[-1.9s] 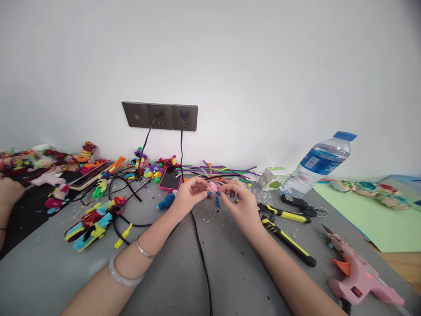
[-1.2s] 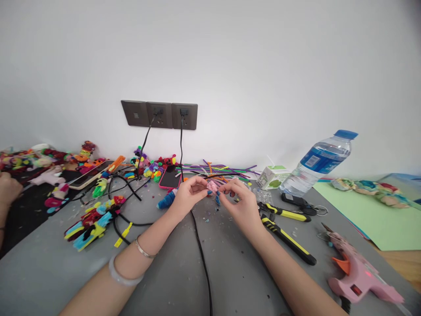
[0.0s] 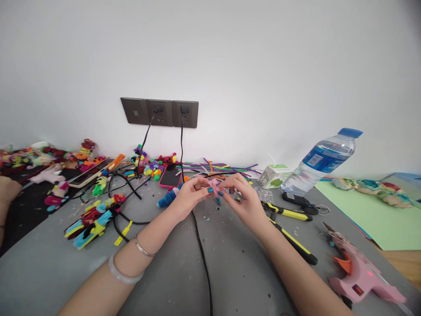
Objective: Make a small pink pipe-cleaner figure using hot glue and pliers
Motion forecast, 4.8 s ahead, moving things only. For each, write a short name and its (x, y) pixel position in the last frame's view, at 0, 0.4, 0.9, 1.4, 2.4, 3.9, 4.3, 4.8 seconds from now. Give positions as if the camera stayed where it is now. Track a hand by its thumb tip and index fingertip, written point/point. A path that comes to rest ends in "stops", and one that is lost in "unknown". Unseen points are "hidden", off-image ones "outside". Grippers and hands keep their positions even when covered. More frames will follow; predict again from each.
small pink pipe-cleaner figure: (215, 187) (216, 190) (215, 192) (216, 192) (215, 191) (215, 189) (201, 174) (201, 176)
left hand: (215, 188)/(211, 186) (215, 188)/(212, 186) (214, 188)/(212, 186) (214, 187)/(213, 185) (214, 189)/(212, 186) (215, 191)/(214, 184) (200, 176)/(195, 171) (202, 177)/(196, 172)
right hand: (223, 190)/(218, 191) (226, 189)/(218, 190) (222, 190)/(219, 190) (223, 190)/(217, 190) (222, 191)/(217, 192) (227, 191)/(225, 178) (219, 196)/(210, 195) (210, 205)/(198, 200)

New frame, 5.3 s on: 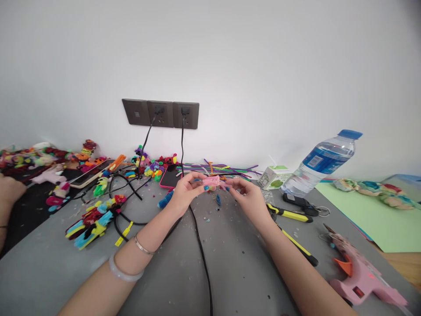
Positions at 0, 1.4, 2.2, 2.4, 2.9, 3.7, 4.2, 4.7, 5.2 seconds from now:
small pink pipe-cleaner figure: (212, 182) (215, 186) (216, 188) (215, 190) (216, 193) (216, 197) (212, 187) stops
left hand: (211, 187)/(205, 179) (212, 189)/(208, 182) (212, 190)/(207, 177) (212, 191)/(208, 177) (213, 189)/(207, 173) (215, 193)/(210, 179) (208, 184)/(201, 172) stops
right hand: (228, 187)/(226, 184) (236, 178)/(234, 177) (236, 180)/(234, 179) (236, 181)/(233, 179) (229, 188)/(228, 186) (222, 193)/(221, 194) (221, 191)/(218, 192) (219, 192)/(216, 190) (219, 193)/(215, 188)

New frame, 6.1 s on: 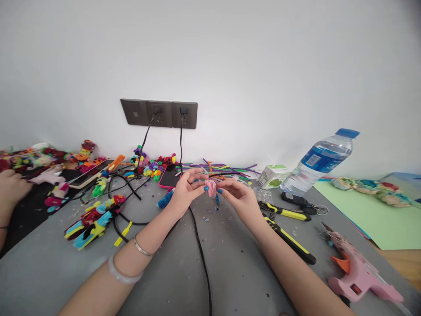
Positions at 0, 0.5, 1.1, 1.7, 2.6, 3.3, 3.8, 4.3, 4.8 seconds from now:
left hand: (209, 186)/(202, 171) (211, 189)/(210, 184) (213, 190)/(208, 189) (214, 192)/(209, 190) (214, 192)/(209, 191) (214, 193)/(209, 191) (213, 192)/(209, 191) stops

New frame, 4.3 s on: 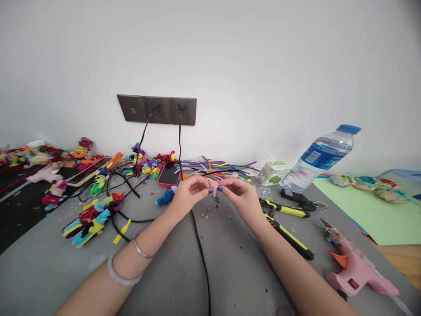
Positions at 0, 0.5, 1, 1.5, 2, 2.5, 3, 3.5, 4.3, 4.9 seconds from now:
left hand: (213, 190)/(209, 189) (211, 188)/(209, 187) (211, 190)/(207, 191) (212, 190)/(208, 192) (212, 190)/(207, 192) (211, 187)/(205, 179) (211, 184)/(205, 181) (211, 190)/(208, 184) (211, 191)/(209, 188) (209, 194)/(209, 192)
right hand: (219, 187)/(219, 186) (217, 186)/(218, 187) (216, 188)/(217, 191) (216, 189)/(217, 192) (215, 189)/(217, 192) (216, 188)/(218, 181) (213, 191)/(212, 187) (219, 186)/(218, 184) (221, 190)/(217, 190) (219, 193)/(218, 195)

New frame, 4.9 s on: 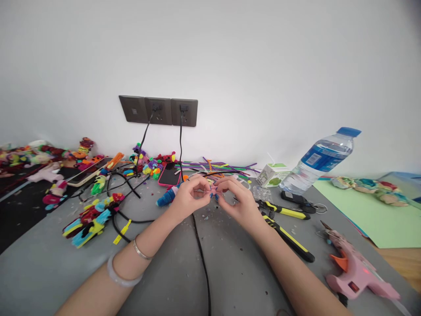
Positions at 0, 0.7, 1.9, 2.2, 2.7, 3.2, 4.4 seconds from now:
left hand: (210, 195)/(209, 193) (209, 197)/(208, 195) (207, 196)/(210, 196) (211, 196)/(210, 188) (215, 193)/(210, 184) (215, 191)/(210, 188) (210, 184)/(205, 184)
right hand: (220, 194)/(218, 196) (219, 195)/(216, 198) (217, 196)/(215, 196) (217, 194)/(216, 193) (219, 190)/(218, 188) stops

